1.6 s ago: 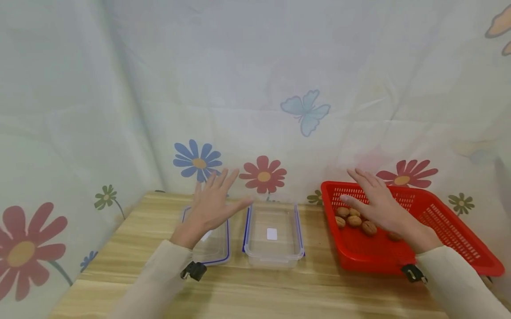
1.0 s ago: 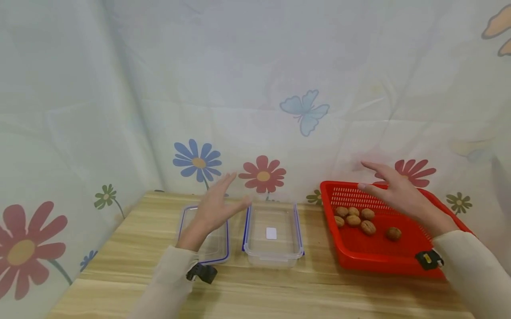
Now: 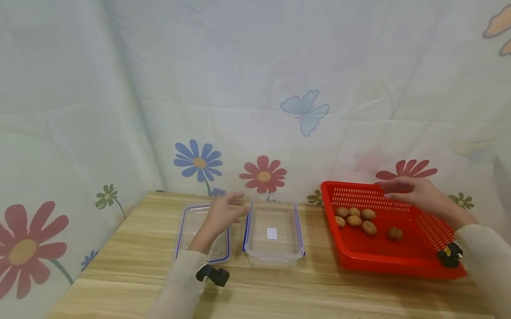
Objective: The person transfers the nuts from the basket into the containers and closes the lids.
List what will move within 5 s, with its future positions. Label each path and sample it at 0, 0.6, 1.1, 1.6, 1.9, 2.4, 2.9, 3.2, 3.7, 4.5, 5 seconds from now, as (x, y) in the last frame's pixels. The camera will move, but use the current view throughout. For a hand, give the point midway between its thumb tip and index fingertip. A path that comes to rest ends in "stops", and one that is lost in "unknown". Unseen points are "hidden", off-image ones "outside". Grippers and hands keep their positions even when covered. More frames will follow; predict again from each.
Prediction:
brown walnut: (394, 233) (394, 233) (394, 233) (394, 233) (393, 232) (386, 223) (372, 203) (361, 194) (346, 184) (322, 189) (305, 200)
left hand: (243, 200) (246, 208) stops
right hand: (373, 191) (381, 200) (383, 216) (383, 225) (383, 227) (376, 220) (362, 200) (353, 193) (340, 184) (318, 187) (302, 197)

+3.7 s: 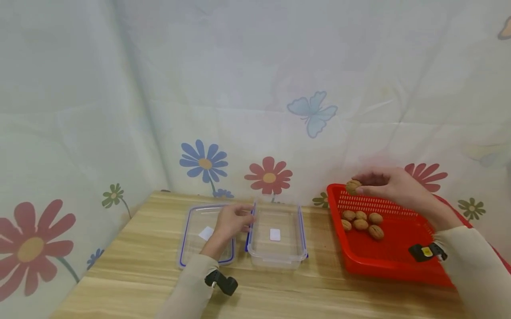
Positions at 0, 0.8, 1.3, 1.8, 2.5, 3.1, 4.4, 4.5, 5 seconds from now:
brown walnut: (354, 187) (329, 191) (311, 203) (297, 210) (276, 229) (267, 240) (261, 250) stops
right hand: (347, 186) (325, 189) (308, 200) (294, 208) (273, 225) (262, 237) (261, 245) stops

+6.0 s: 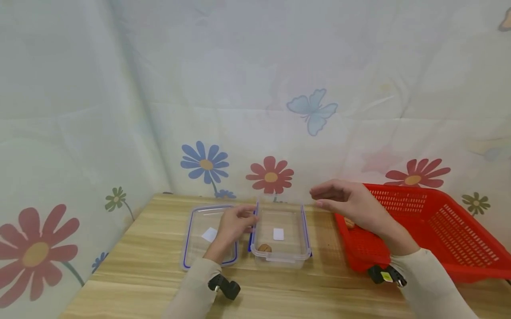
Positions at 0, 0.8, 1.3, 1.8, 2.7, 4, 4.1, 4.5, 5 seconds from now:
brown walnut: (380, 229) (380, 229) (380, 229) (380, 229) (380, 229) (375, 215) (373, 211) (367, 197) (356, 190)
right hand: (307, 198) (345, 178) (353, 182) (360, 198) (368, 218) (364, 211) (363, 207) (357, 195) (349, 187)

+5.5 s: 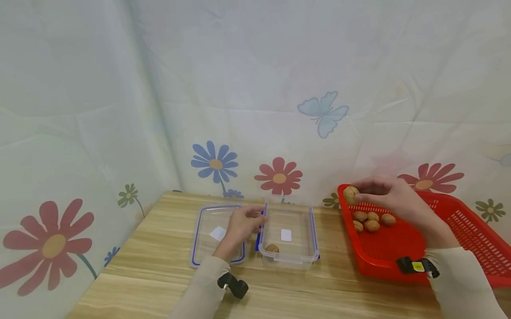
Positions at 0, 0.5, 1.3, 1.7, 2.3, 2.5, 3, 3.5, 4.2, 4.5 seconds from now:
brown walnut: (351, 195) (337, 202) (305, 221) (295, 232) (287, 245) (284, 248) (284, 249) (284, 254) stops
right hand: (346, 190) (331, 199) (301, 216) (290, 227) (281, 240) (279, 243) (279, 245) (279, 246) (282, 235) (294, 220)

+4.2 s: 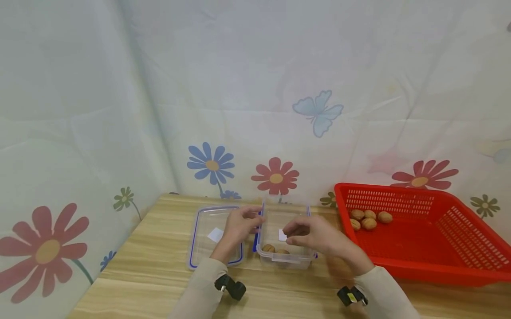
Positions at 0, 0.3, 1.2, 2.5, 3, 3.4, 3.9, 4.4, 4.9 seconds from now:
right hand: (280, 235) (291, 220) (336, 181) (364, 193) (372, 202) (376, 209) (374, 211) (376, 214) (375, 215)

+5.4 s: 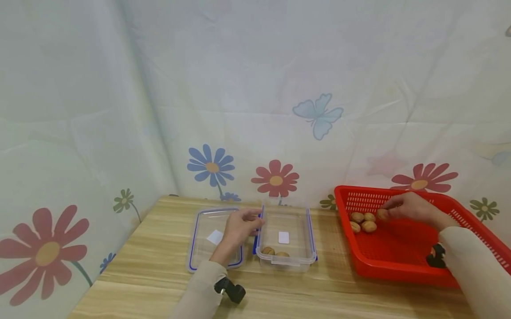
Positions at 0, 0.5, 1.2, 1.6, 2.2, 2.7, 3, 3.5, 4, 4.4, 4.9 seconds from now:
brown walnut: (382, 214) (374, 194) (354, 190) (336, 199) (314, 218) (307, 226) (303, 232) (297, 245) (296, 248) (295, 252) (294, 254)
right hand: (374, 211) (364, 192) (347, 188) (331, 196) (309, 215) (302, 222) (298, 228) (291, 241) (289, 244) (287, 248) (287, 249)

